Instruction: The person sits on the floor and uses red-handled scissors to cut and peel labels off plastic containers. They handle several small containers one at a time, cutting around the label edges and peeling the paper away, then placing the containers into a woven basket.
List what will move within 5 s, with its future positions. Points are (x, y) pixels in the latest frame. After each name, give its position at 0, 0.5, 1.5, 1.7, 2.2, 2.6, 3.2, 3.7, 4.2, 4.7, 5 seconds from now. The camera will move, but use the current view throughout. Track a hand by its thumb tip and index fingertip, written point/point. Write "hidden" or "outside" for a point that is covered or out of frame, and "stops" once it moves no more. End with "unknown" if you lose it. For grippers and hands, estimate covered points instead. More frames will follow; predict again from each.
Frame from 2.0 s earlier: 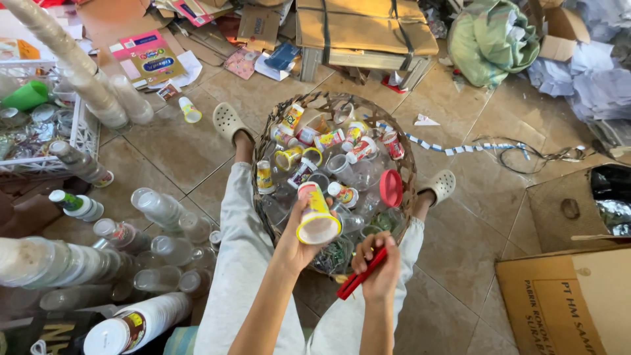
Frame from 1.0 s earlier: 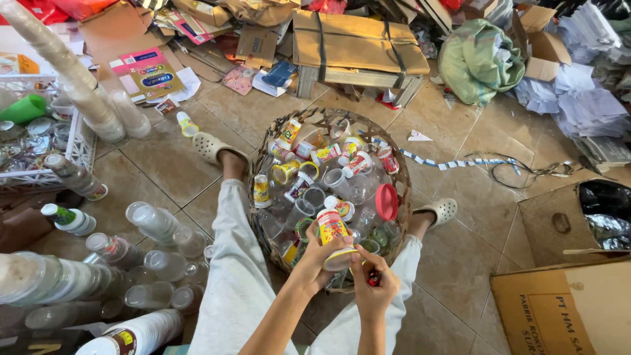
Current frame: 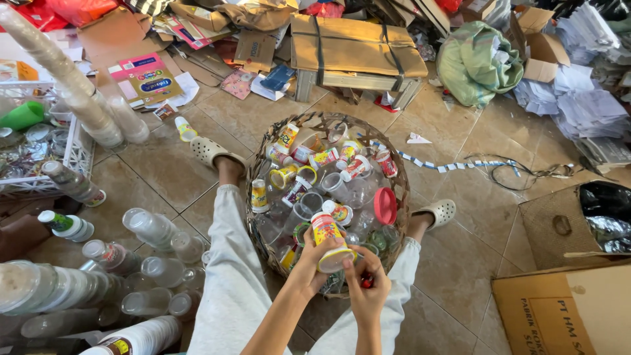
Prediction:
yellow printed plastic cup: (329, 242) (318, 241) (323, 244) (323, 241) (319, 241) (318, 242) (317, 241) (314, 238) (309, 242) (259, 229) (263, 229)
red-handled cutting tool: (366, 281) (360, 274) (359, 280) (355, 284) hidden hidden hidden hidden (337, 286) (349, 296) (348, 298)
left hand: (336, 243)/(322, 221) (322, 237)/(322, 226) (343, 254)/(324, 229) (339, 251)/(320, 225) (339, 253)/(307, 219) (340, 251)/(316, 225) (337, 248)/(319, 227) (335, 248)/(317, 226) (318, 244)/(312, 225) (264, 224)/(260, 212) (266, 224)/(263, 213)
right hand: (345, 262)/(353, 250) (352, 267)/(358, 240) (348, 267)/(348, 260) (339, 275)/(341, 269) (339, 278)/(340, 268) (338, 273)/(339, 265) (339, 266)/(336, 259) (340, 261)/(335, 255) (345, 269)/(340, 263) (338, 259)/(330, 251) (339, 260)/(325, 257)

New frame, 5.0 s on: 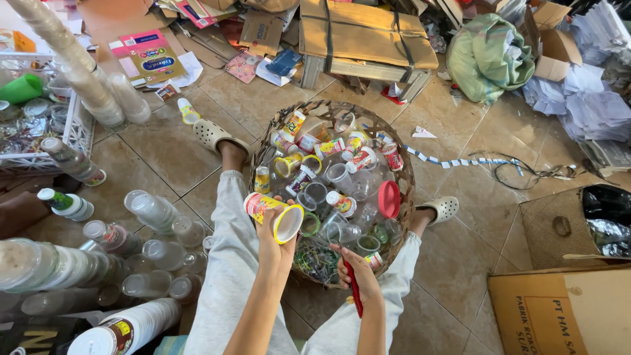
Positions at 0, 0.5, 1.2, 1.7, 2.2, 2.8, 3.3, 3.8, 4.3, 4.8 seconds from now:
yellow printed plastic cup: (273, 215) (274, 215) (281, 216) (302, 221) (337, 229) (348, 232) (346, 223) (346, 220) (353, 228) (352, 233)
red-handled cutting tool: (354, 287) (357, 291) (356, 287) (354, 282) (367, 265) (383, 255) (380, 253) (380, 254) (379, 259) (368, 269)
left hand: (277, 210)/(274, 199) (277, 208)/(274, 198) (282, 209)/(285, 200) (304, 215)/(306, 207) (346, 232)/(340, 217) (353, 227)/(342, 218) (347, 220)/(336, 209) (359, 227)/(349, 214) (373, 241)/(358, 215) (370, 242)/(353, 218)
right hand: (346, 250)/(332, 245) (346, 252)/(339, 235) (344, 253)/(336, 245) (346, 252)/(346, 238) (353, 250)/(374, 232) (362, 249)/(382, 233) (361, 246)/(378, 228) (365, 246)/(376, 234) (367, 251)/(387, 224) (360, 246)/(378, 223)

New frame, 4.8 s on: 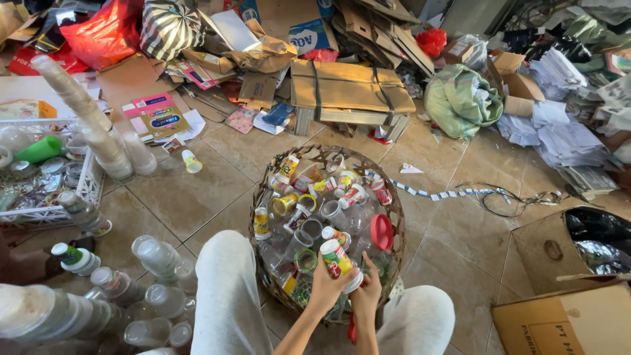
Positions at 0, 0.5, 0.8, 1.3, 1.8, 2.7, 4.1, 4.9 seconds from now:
yellow printed plastic cup: (339, 264) (292, 254) (282, 256) (271, 268) (274, 270) (280, 264) (331, 212) (324, 209)
red-handled cutting tool: (359, 301) (345, 300) (322, 304) (343, 327) (362, 347) (363, 328) (344, 238) (335, 235)
woven basket of plastic cups: (326, 233) (326, 233) (326, 233) (324, 233) (327, 233) (315, 210) (314, 202) (314, 202)
left hand: (357, 272)/(340, 249) (308, 252)/(296, 246) (294, 254)/(287, 251) (283, 272)/(268, 272) (287, 275)/(267, 271) (292, 267)/(272, 255) (332, 206)/(334, 208) (331, 210)/(333, 209)
right hand: (349, 277)/(365, 254) (331, 278)/(343, 260) (309, 320)/(310, 287) (352, 307)/(370, 298) (363, 312)/(370, 313) (350, 301)/(376, 286) (332, 231)/(331, 225) (323, 225)/(324, 221)

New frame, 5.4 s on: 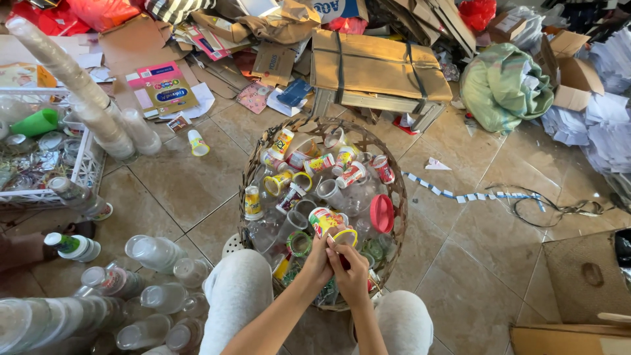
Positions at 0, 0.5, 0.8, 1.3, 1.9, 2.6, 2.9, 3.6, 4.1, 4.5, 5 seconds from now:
red-handled cutting tool: (344, 261) (347, 264) (344, 264) (351, 262) (361, 258) (353, 262) (356, 261) (361, 262) (351, 269) stops
left hand: (337, 229)/(343, 225) (336, 230)/(341, 225) (337, 230)/(339, 223) (342, 232)/(341, 225) (344, 235)/(345, 232) (339, 232)/(342, 226) (342, 233)/(343, 223) (346, 241)/(337, 217) (326, 216)/(338, 218) (337, 220)/(338, 216) (340, 230)/(343, 223)
right hand: (328, 253)/(331, 250) (331, 254)/(332, 251) (329, 253)/(331, 250) (339, 251)/(340, 246) (349, 247)/(349, 244) (340, 252)/(341, 245) (343, 251)/(344, 242) (352, 250)/(353, 244) (335, 257)/(336, 255) (331, 249)/(333, 249) (333, 256)/(336, 256)

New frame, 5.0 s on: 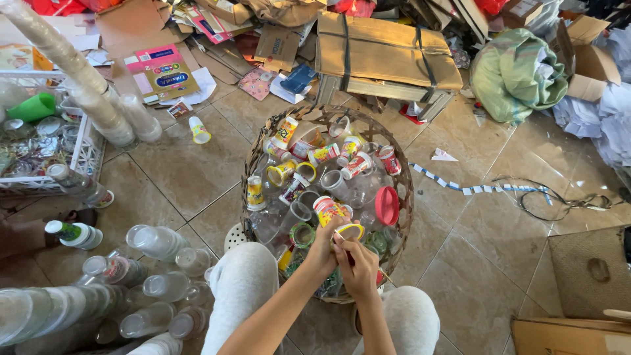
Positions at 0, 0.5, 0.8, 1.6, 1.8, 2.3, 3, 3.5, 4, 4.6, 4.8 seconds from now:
yellow printed plastic cup: (336, 219) (339, 218) (334, 217) (334, 215) (332, 214) (324, 212) (341, 221) (269, 286) (180, 282) (203, 281) (204, 280)
red-handled cutting tool: (350, 259) (352, 258) (352, 256) (352, 252) (354, 249) (354, 247) (347, 291) (335, 309) stops
left hand: (343, 221)/(346, 213) (345, 220)/(348, 213) (342, 220)/(347, 220) (341, 218)/(344, 213) (343, 217)/(340, 210) (343, 219)/(329, 207) (354, 242)/(329, 202) (286, 292)/(265, 261) (193, 282)/(171, 273) (207, 285)/(195, 274) (205, 286)/(203, 277)
right hand: (335, 247)/(339, 247) (337, 244)/(338, 237) (337, 245)/(337, 242) (337, 241)/(338, 239) (340, 238)/(342, 235) (339, 241)/(351, 228) (352, 245)/(360, 228) (333, 271)/(338, 234) (329, 266)/(331, 236) (322, 270)/(326, 242) (322, 271)/(325, 240)

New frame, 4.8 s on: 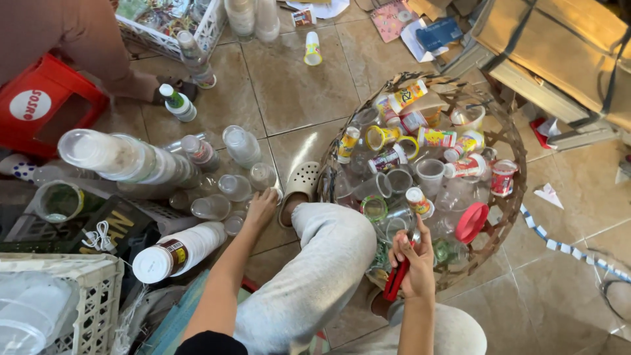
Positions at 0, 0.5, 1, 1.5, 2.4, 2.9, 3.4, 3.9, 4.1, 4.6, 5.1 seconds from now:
red-handled cutting tool: (397, 276) (409, 284) (430, 284) (439, 279) (451, 268) (447, 264) (468, 257) (469, 256) (472, 257) (474, 261) (464, 259)
clear cup with green rim: (374, 207) (374, 207) (374, 207) (368, 202) (452, 201) (476, 210) (471, 220) (477, 221) (479, 219) (479, 216) (481, 193)
left hand: (275, 201)/(276, 193) (282, 205)/(274, 200) (306, 155)/(312, 148) (387, 195)/(381, 191) (434, 195)/(435, 184) (447, 222)/(444, 212) (447, 244)/(450, 237) (456, 240)/(458, 236) (459, 240)/(461, 239) (461, 236)/(457, 232) (460, 214)/(456, 213)
right hand: (404, 240)/(418, 215) (418, 239)/(431, 220) (457, 245)/(471, 234) (474, 243)/(486, 234) (469, 233)/(491, 229) (460, 232)/(490, 232) (460, 236)/(490, 236) (464, 240)/(498, 238) (466, 239)/(499, 238) (473, 242)/(508, 247) (464, 241)/(476, 231)

